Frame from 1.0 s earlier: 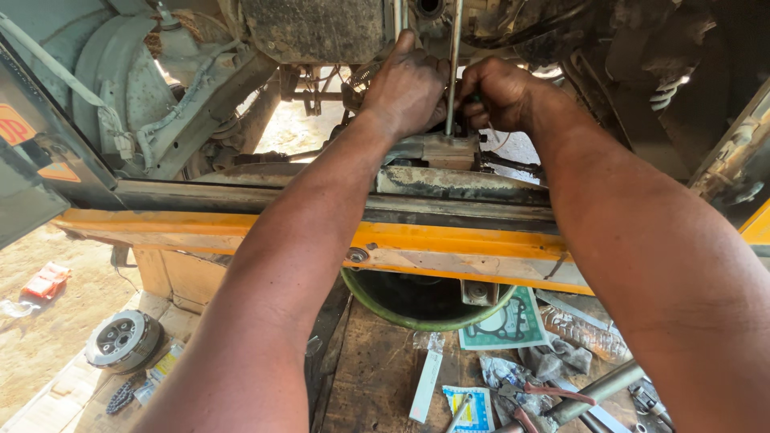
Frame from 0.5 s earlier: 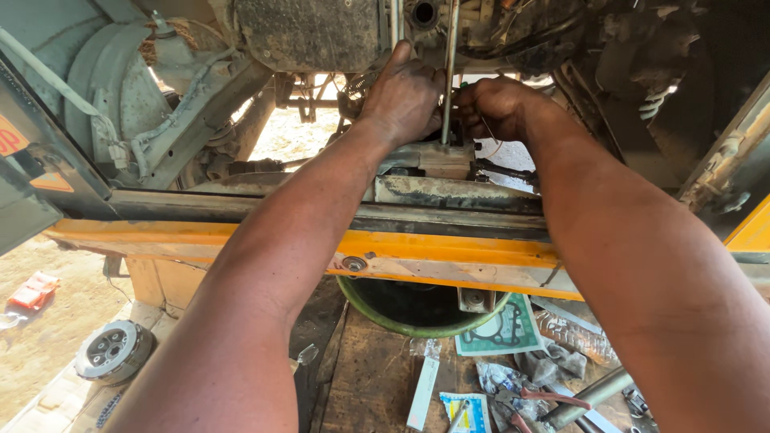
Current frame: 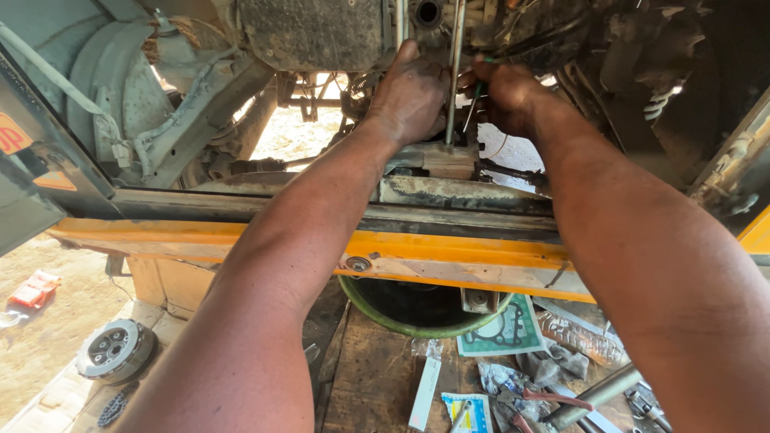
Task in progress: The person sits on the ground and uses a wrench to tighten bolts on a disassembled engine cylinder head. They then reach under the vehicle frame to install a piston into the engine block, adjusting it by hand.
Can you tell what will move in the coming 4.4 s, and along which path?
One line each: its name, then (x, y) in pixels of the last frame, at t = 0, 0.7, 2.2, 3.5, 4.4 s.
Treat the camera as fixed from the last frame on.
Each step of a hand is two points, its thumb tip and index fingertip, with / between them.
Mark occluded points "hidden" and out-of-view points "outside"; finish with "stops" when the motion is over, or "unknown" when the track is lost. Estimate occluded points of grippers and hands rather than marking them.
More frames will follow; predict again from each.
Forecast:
right hand: (480, 54)/(463, 82) (452, 109)/(454, 110) (469, 74)/(463, 86) (476, 74)/(469, 85) (462, 114)/(456, 97)

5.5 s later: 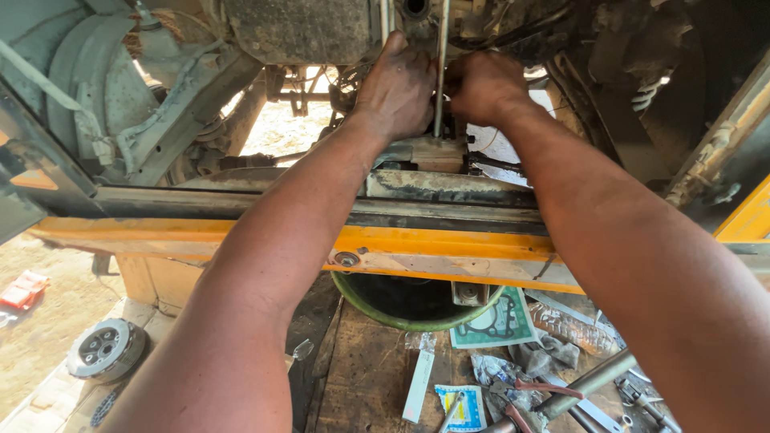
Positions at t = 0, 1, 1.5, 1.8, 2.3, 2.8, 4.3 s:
left hand: (424, 96)/(424, 67) (415, 86)/(423, 60) (419, 97)/(415, 57) (419, 105)/(416, 61) (417, 108)/(411, 63) (415, 108)/(405, 54) (411, 103)/(415, 48)
right hand: (452, 106)/(448, 84) (463, 98)/(442, 85) (466, 101)/(441, 88) (460, 97)/(436, 86) (447, 99)/(431, 88) (446, 91)/(429, 81) (469, 101)/(432, 79)

